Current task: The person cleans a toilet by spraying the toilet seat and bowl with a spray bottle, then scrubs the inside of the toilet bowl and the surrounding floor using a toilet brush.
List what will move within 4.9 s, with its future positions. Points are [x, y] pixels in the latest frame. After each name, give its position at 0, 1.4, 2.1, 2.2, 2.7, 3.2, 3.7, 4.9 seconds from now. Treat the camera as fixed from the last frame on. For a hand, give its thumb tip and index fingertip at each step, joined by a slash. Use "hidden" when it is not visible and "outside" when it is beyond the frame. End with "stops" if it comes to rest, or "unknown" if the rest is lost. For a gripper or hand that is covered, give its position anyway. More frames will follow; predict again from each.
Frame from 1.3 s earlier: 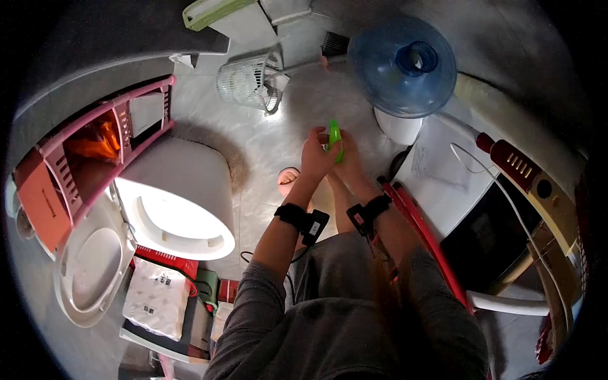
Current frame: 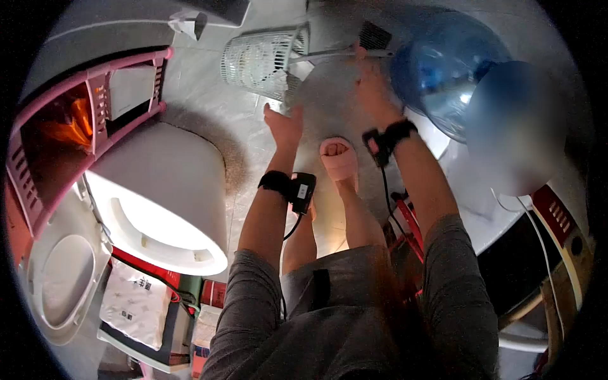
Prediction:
pale plastic wastebasket with paper: [264, 63] [223, 108] [333, 79] [345, 81] [354, 81] [354, 81] [354, 81] [358, 135]
gray toilet brush with pink guard: [328, 53] [294, 118] [396, 109] [393, 110] [380, 109] [396, 124] [387, 105] [398, 255]
left hand: [298, 105]/[266, 102] [225, 140]/[232, 143] [312, 107]/[299, 102] [326, 105]/[309, 99] [209, 36]/[199, 25] [214, 50]/[205, 34] [200, 36]/[185, 32] [318, 147]/[307, 146]
right hand: [360, 79]/[363, 60] [356, 136]/[355, 124] [411, 189]/[413, 177] [411, 188]/[410, 178] [413, 198]/[408, 195] [407, 207]/[408, 199] [400, 193]/[396, 190] [374, 287]/[373, 282]

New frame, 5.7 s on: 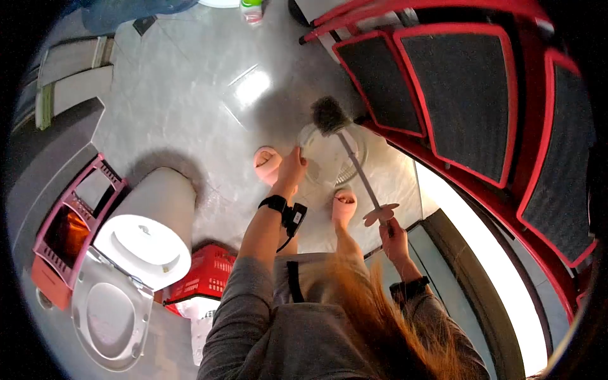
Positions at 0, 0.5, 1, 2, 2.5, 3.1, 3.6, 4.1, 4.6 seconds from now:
pale plastic wastebasket with paper: [332, 152] [399, 191] [408, 216] hidden hidden hidden hidden hidden hidden
gray toilet brush with pink guard: [358, 167] [393, 227] [385, 235] [156, 270] [150, 264] [117, 291] [117, 278] [145, 254] [156, 271]
left hand: [303, 156]/[298, 149] [375, 187]/[372, 179] [322, 224]/[307, 216] [249, 325]/[245, 320] [213, 315]/[214, 310] [214, 330]/[216, 324] [222, 328]/[223, 321] [218, 330]/[219, 322] [227, 326]/[226, 320]
right hand: [383, 223]/[383, 217] [406, 265]/[406, 260] [403, 267]/[406, 255] [162, 272]/[166, 264] [143, 266]/[150, 256] [112, 289]/[118, 291] [112, 286]/[105, 268] [129, 263]/[115, 247] [155, 283]/[155, 268]

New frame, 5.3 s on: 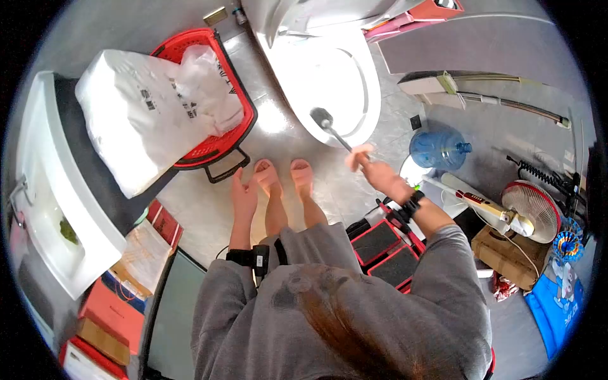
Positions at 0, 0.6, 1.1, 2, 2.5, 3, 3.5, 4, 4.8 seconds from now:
gray toilet brush with pink guard: [341, 140] [332, 115] [347, 84] [370, 73] [383, 98] [394, 115] [345, 163] [374, 180] [329, 155]
left hand: [254, 174]/[241, 164] [262, 165]/[249, 154] [264, 169]/[251, 158] [262, 165]/[248, 154] [262, 166]/[249, 156] [270, 164]/[258, 153] [273, 164]/[261, 151] [278, 173]/[267, 159] [283, 195]/[269, 183]
right hand: [372, 170]/[367, 156] [363, 149]/[356, 137] [365, 112]/[367, 103] [377, 112]/[380, 101] [388, 130]/[393, 118] [398, 152]/[403, 139] [350, 206]/[356, 190] [374, 221]/[382, 207] [350, 194]/[350, 179]

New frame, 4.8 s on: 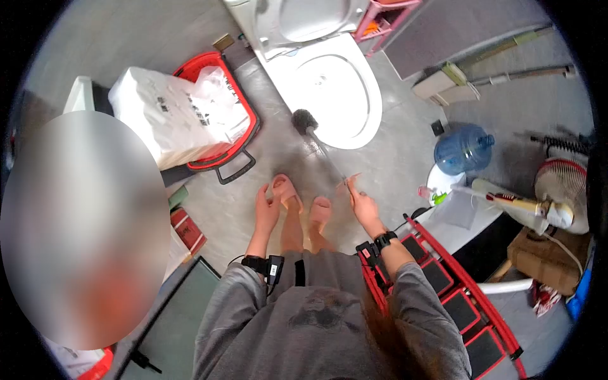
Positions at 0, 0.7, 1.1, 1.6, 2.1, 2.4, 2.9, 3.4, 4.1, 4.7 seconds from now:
gray toilet brush with pink guard: [326, 154] [297, 93] [316, 86] [303, 68] [318, 33] outside [370, 6] [318, 12] [317, 7] [299, 23]
left hand: [277, 192]/[265, 181] [245, 186]/[235, 178] [249, 169]/[240, 161] [240, 153]/[230, 144] [233, 141]/[226, 131] [241, 131]/[234, 122] [285, 89]/[282, 87] [336, 78]/[343, 88] [326, 67]/[325, 83] [317, 93]/[314, 96]
right hand: [352, 194]/[350, 177] [327, 126]/[323, 108] [338, 123]/[337, 107] [345, 115]/[343, 96] [381, 88]/[373, 62] [451, 59]/[448, 33] [395, 75]/[398, 52] [338, 90]/[338, 65] [311, 87]/[324, 60] [308, 104]/[320, 75]

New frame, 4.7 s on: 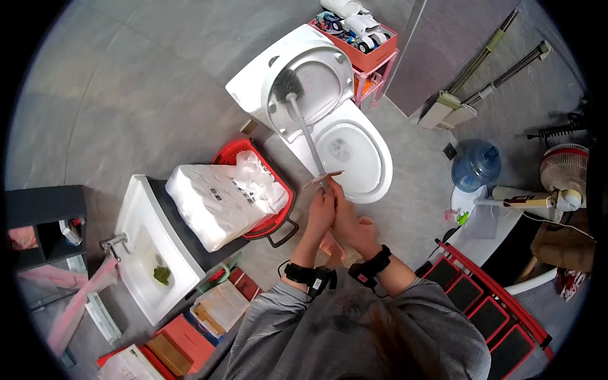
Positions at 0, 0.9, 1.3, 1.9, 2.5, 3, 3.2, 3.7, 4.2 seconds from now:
gray toilet brush with pink guard: [307, 135] [339, 111] [299, 143] [321, 146] [339, 121] [340, 117] [320, 134] [324, 139] [335, 124]
left hand: [331, 188]/[331, 186] [343, 155]/[343, 162] [321, 195]/[328, 197] [346, 196]/[344, 197] [293, 196]/[293, 191] [285, 198]/[286, 196] [286, 198]/[285, 195] [285, 105]/[280, 97] [283, 87]/[279, 83]
right hand: [327, 198]/[331, 175] [336, 166]/[344, 148] [322, 204]/[321, 182] [343, 201]/[344, 182] [344, 150]/[347, 141] [342, 151]/[345, 144] [332, 180]/[336, 165] [349, 184]/[349, 172] [364, 175]/[364, 158]

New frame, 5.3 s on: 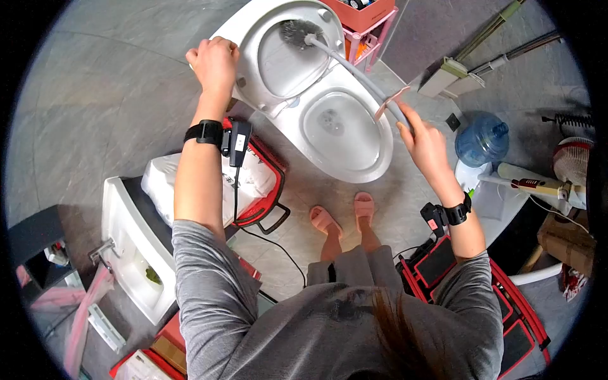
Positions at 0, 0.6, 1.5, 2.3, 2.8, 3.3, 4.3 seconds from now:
gray toilet brush with pink guard: [352, 71] [330, 117] [344, 68] [360, 102] [326, 118] [322, 136] [321, 161]
right hand: [402, 125]/[402, 102] [368, 151]/[364, 135] [407, 121]/[408, 100] [385, 144]/[387, 132] [339, 155]/[342, 147] [342, 166]/[344, 160] [328, 185]/[329, 177]

